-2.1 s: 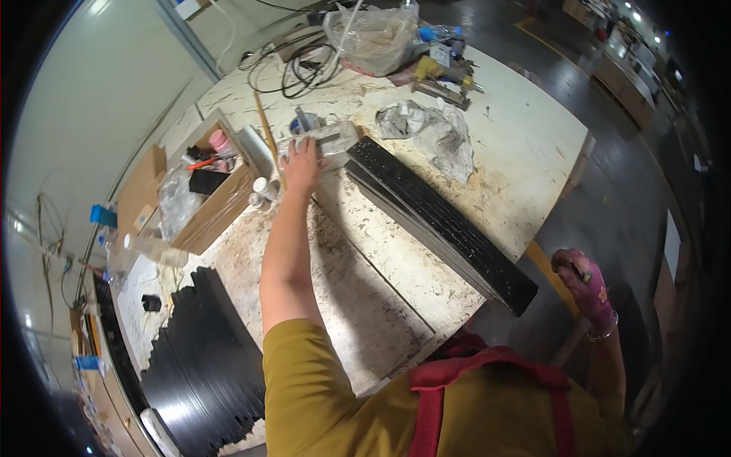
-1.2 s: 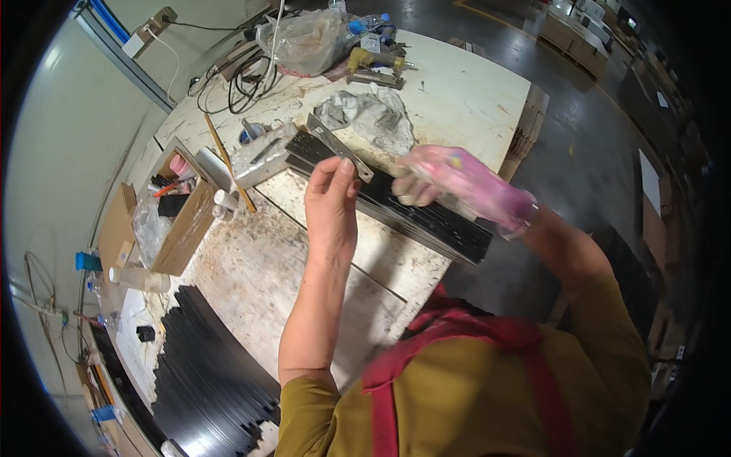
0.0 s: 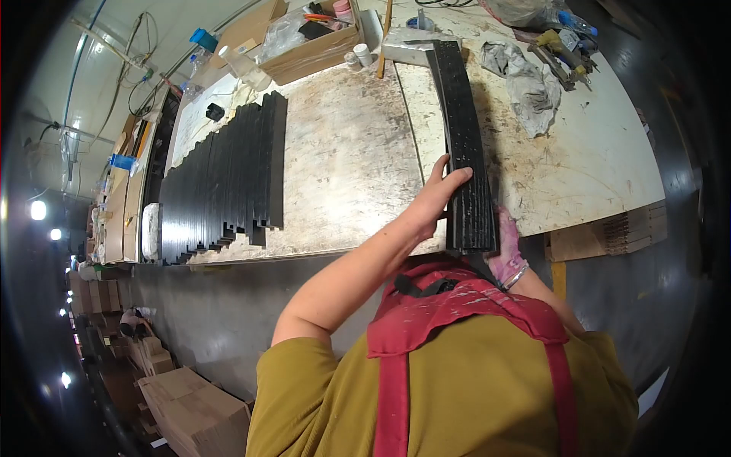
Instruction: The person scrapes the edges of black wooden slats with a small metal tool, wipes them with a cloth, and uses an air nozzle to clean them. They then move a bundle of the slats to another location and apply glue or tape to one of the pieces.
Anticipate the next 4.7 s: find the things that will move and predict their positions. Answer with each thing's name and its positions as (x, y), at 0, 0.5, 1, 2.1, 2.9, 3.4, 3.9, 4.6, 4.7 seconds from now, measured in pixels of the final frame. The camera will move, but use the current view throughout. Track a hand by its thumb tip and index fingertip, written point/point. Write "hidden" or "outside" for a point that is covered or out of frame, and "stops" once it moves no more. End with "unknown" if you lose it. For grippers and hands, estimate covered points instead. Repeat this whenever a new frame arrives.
flat metal scraper blade: (526, 170) (516, 170) (461, 227) (446, 31) (452, 22) hidden hidden hidden hidden
left hand: (472, 172)/(453, 157) (461, 176)/(437, 164) (482, 252)/(440, 232) (473, 265)/(442, 247) (479, 262)/(443, 243) (483, 260)/(444, 236) stops
right hand: (501, 205)/(482, 201) (516, 185)/(512, 182) (491, 225)/(483, 221) (458, 46)/(459, 50) (457, 29)/(460, 26) (467, 67)/(471, 70) (493, 142)/(485, 134) (466, 96)/(460, 95) (462, 80)/(456, 78)

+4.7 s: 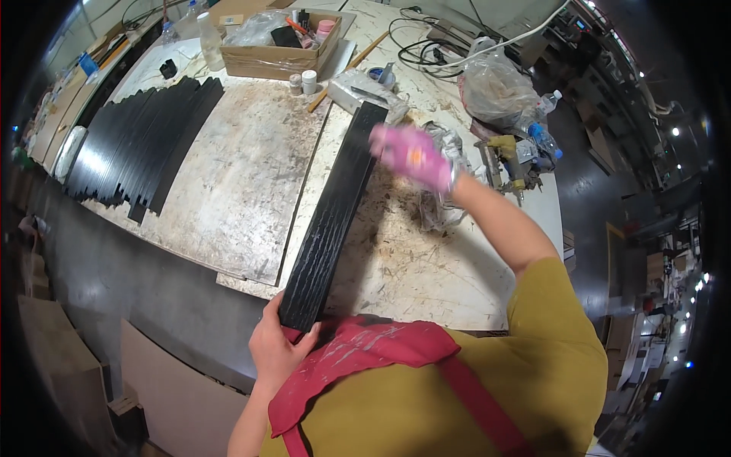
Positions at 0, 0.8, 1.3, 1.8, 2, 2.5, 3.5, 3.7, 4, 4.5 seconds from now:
flat metal scraper blade: hidden (389, 134) (299, 219) (296, 216) (404, 92) (386, 109) (281, 184) (240, 184) (237, 144) (200, 217)
black wooden slat: (335, 213) (317, 209) (315, 203) (323, 203) (326, 205) (318, 207) (210, 185) (207, 163) (218, 183) (211, 186)
left hand: (315, 325)/(281, 295) (236, 282)/(272, 281) (248, 272)/(270, 278) (262, 286)/(271, 284) (263, 287)/(271, 284) (270, 246)/(277, 250) (214, 229)/(217, 216) (194, 223)/(190, 202) (204, 246)/(185, 222) (204, 260)/(167, 235)
right hand: (380, 149)/(376, 145) (396, 137)/(395, 136) (321, 240)/(318, 229) (323, 203)/(323, 199) (405, 106)/(397, 109) (389, 111)/(390, 117) (281, 193)/(287, 197) (237, 189)/(253, 195) (239, 150)/(253, 152) (212, 236)/(211, 233)

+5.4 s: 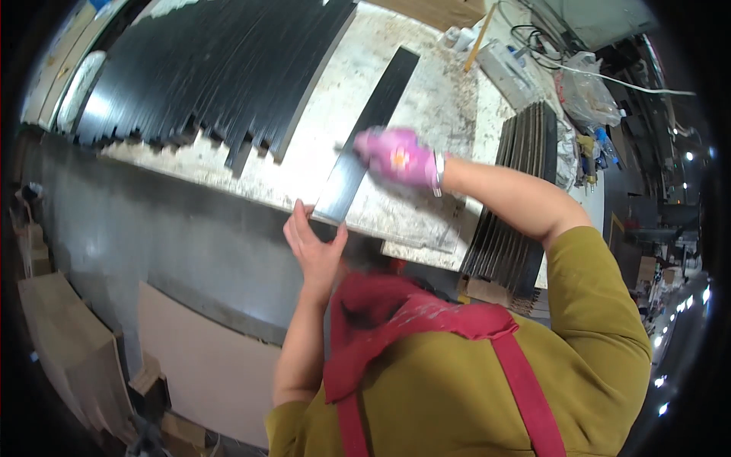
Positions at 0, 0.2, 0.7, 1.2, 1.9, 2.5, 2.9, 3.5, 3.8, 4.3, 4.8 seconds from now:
flat metal scraper blade: (348, 150) (420, 59) (425, 44) (555, 156) (566, 147) (557, 143) (543, 184) (539, 211) (530, 223) (513, 276) (536, 183)
black wooden slat: (367, 130) (374, 131) (377, 124) (373, 91) (329, 67) stops
black wooden slat: (546, 189) (546, 189) (546, 189) (546, 189) (546, 189) (545, 205) (541, 206) (531, 203) (532, 204) (529, 201) (532, 196)
left hand: (340, 227)/(298, 201) (341, 229)/(302, 202) (353, 227)/(318, 189) (345, 150)/(332, 139) (469, 237)/(485, 205) (486, 302)/(510, 276) (489, 298)/(497, 279) (498, 290)/(477, 264) (500, 288)/(481, 263) (505, 286)/(478, 259) (508, 287)/(483, 261)
right hand: (374, 159)/(373, 155) (424, 71)/(421, 70) (438, 55)/(442, 54) (560, 163)/(564, 168) (571, 158)/(569, 155) (553, 155)/(549, 161) (540, 211)/(540, 208) (538, 240)/(539, 237) (536, 249)/(536, 245) (530, 270)/(528, 263) (519, 265)/(516, 258)

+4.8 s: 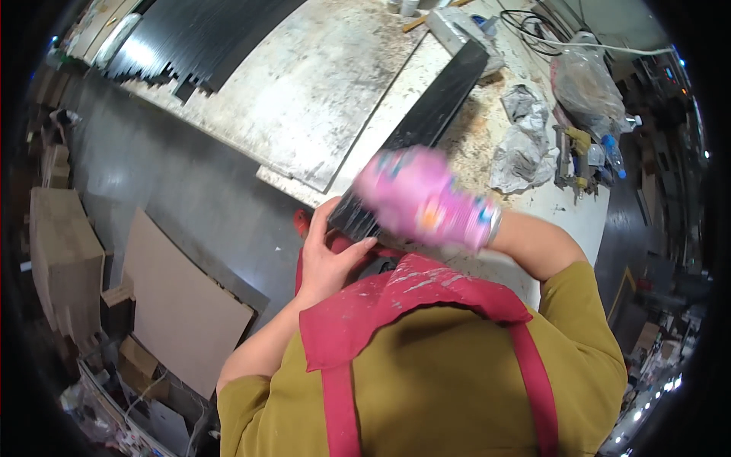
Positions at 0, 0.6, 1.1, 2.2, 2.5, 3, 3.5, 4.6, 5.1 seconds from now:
flat metal scraper blade: (419, 114) (471, 43) (496, 53) (266, 143) (360, 52) (373, 23) (468, 106) hidden (495, 31)
black wooden slat: (417, 133) (414, 128) (413, 111) (299, 98) (295, 105) (300, 91) (300, 23) (271, 31) (271, 31)
left hand: (369, 242)/(343, 201) (358, 248)/(331, 203) (343, 192)/(341, 156) (261, 173)/(244, 149) (243, 184)/(227, 159) (261, 147)/(251, 119) (264, 62)/(264, 42) (349, 244)/(335, 195) (346, 251)/(327, 195)
right hand: (375, 210)/(369, 199) (474, 56)/(468, 61) (503, 63)/(500, 67) (291, 118)/(294, 116) (365, 65)/(365, 66) (373, 31)/(389, 34) (465, 109)/(469, 124) (435, 127)/(435, 126) (493, 47)/(492, 51)

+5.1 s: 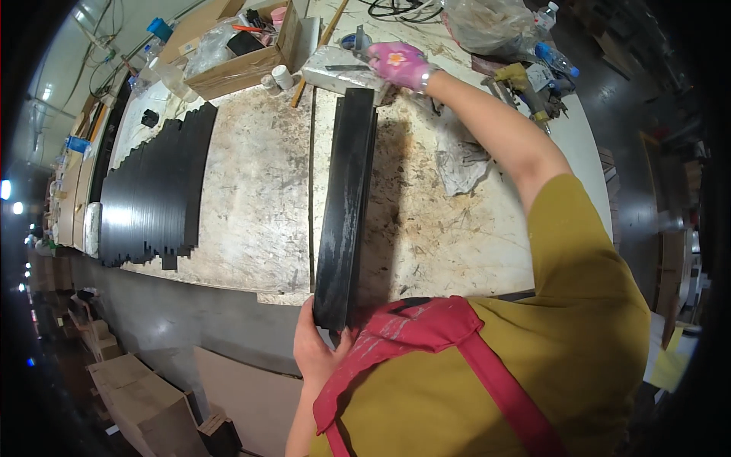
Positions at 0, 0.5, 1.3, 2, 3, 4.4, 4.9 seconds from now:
flat metal scraper blade: (361, 48) (398, 67) (273, 169) (289, 154) (277, 211) (327, 167) (343, 271)
black wooden slat: (343, 206) (297, 197) (263, 244) (264, 241) (263, 242) (233, 164) (286, 185)
left hand: (347, 330)/(306, 300) (251, 299)/(276, 281) (253, 310)/(269, 304) (249, 310)/(264, 306) (248, 310)/(266, 304) (141, 134)/(145, 130) (262, 123)/(258, 102)
right hand: (369, 65)/(374, 68) (394, 72)/(390, 75) (259, 196)/(272, 201) (281, 176)/(279, 177) (269, 221)/(271, 221) (278, 192)/(292, 201) (290, 284)/(300, 289)

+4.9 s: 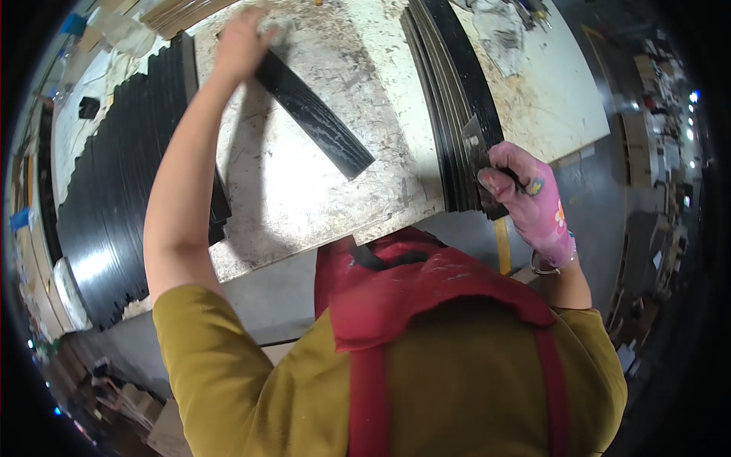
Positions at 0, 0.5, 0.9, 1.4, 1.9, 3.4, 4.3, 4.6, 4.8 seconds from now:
flat metal scraper blade: (480, 157) (376, 185) (374, 145) (363, 156) (365, 164) stops
black wooden slat: (306, 107) (276, 104) (267, 111) (256, 105) stops
small round cup of filler: hidden hidden hidden outside outside (280, 49) stops
thin metal spatula blade: hidden hidden hidden hidden outside (286, 34) outside outside outside
left hand: (277, 31)/(265, 9) (305, 144)/(320, 135) (290, 212)/(300, 170) (304, 202)/(304, 167) (299, 215)/(299, 182) (279, 187)/(277, 162) (242, 68)/(245, 59) (272, 54)/(280, 50) (272, 61)/(275, 63)
right hand: (481, 175)/(487, 178) (387, 201)/(390, 192) (380, 165)/(386, 156) (377, 211)/(377, 172) outside (295, 33)/(300, 29) outside outside outside

